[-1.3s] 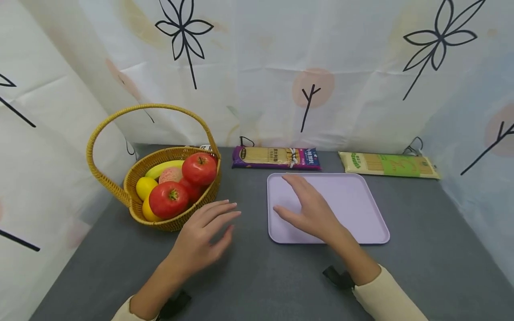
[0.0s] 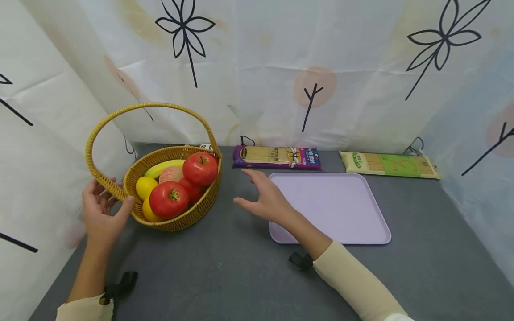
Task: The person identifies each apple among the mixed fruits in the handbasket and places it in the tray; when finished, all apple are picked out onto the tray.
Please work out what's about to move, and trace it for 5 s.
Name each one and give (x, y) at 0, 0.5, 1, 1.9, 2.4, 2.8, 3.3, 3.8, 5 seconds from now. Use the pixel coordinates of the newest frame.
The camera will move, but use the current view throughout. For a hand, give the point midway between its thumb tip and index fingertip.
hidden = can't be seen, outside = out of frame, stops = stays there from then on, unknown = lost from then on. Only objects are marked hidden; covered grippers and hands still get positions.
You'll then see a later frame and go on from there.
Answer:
red apple: (200, 168) (200, 168) (200, 168) (200, 169) (205, 169) (212, 173) (230, 174) (263, 168) (279, 175)
left hand: (112, 187) (124, 194) stops
right hand: (236, 186) (222, 180) (201, 168) (196, 169) (202, 168) (209, 171) (229, 171) (262, 166) (279, 174)

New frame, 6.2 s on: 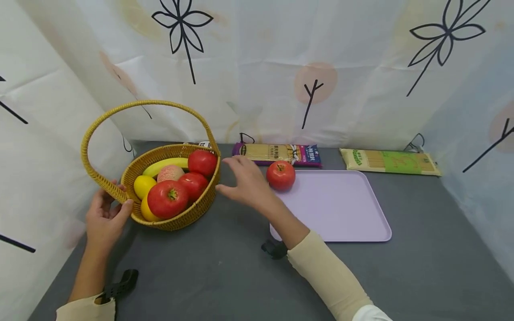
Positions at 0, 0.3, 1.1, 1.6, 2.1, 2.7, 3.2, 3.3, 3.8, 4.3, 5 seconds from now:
red apple: (167, 199) (166, 199) (170, 195) (181, 191) (190, 192) (196, 194) (206, 195) (208, 197) (225, 192) (254, 177) (302, 159)
right hand: (219, 174) (162, 192) (158, 196) (174, 190) (187, 193) (193, 196) (202, 196) (203, 197) (220, 193) (249, 175) (302, 157)

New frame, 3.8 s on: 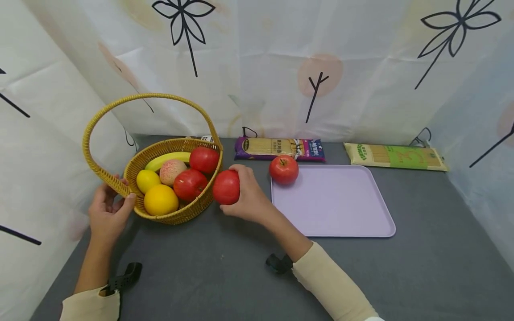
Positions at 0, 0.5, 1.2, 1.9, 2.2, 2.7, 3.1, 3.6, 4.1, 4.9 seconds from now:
red apple: (227, 187) (257, 172) (306, 154) (314, 168) stops
red apple: (204, 160) (204, 160) (204, 160) (204, 160) (204, 160) (204, 160) (204, 160) (204, 160) (199, 161) (194, 163)
right hand: (223, 189) (251, 171) (306, 152) (315, 166) (313, 166) (315, 162) (303, 153) (229, 147) (185, 158) (186, 157)

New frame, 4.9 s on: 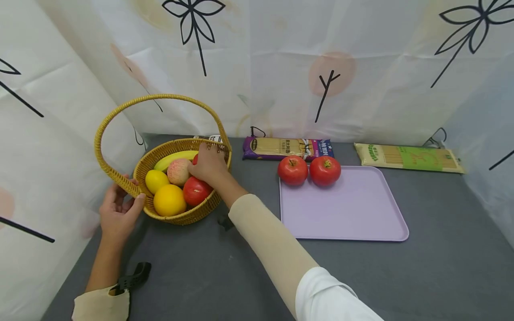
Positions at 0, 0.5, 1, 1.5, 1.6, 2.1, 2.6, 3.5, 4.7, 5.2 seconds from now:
red apple: (202, 163) (196, 157) (191, 162) (190, 171) (191, 175) (200, 197) (210, 212) (282, 177) (367, 160) (360, 172)
right hand: (194, 157) (189, 154) (178, 157) (181, 169) (183, 173) (192, 198) (203, 214) (276, 175) (366, 153) (362, 167)

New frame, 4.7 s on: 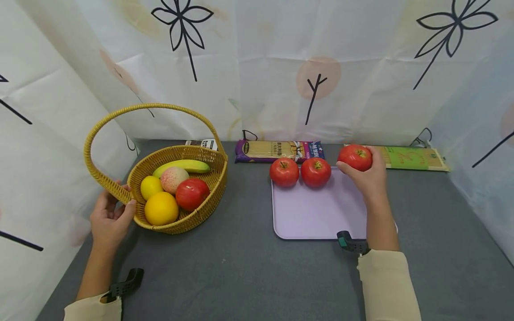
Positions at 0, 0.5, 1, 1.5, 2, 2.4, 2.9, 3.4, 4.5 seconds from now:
red apple: (355, 160) (349, 172) stops
red apple: (192, 193) (192, 193) (192, 193) (192, 193) (192, 193) (183, 196) stops
right hand: (354, 153) (351, 167) (351, 160) (315, 156) (215, 164) (175, 198) (177, 205) (177, 207) (171, 198)

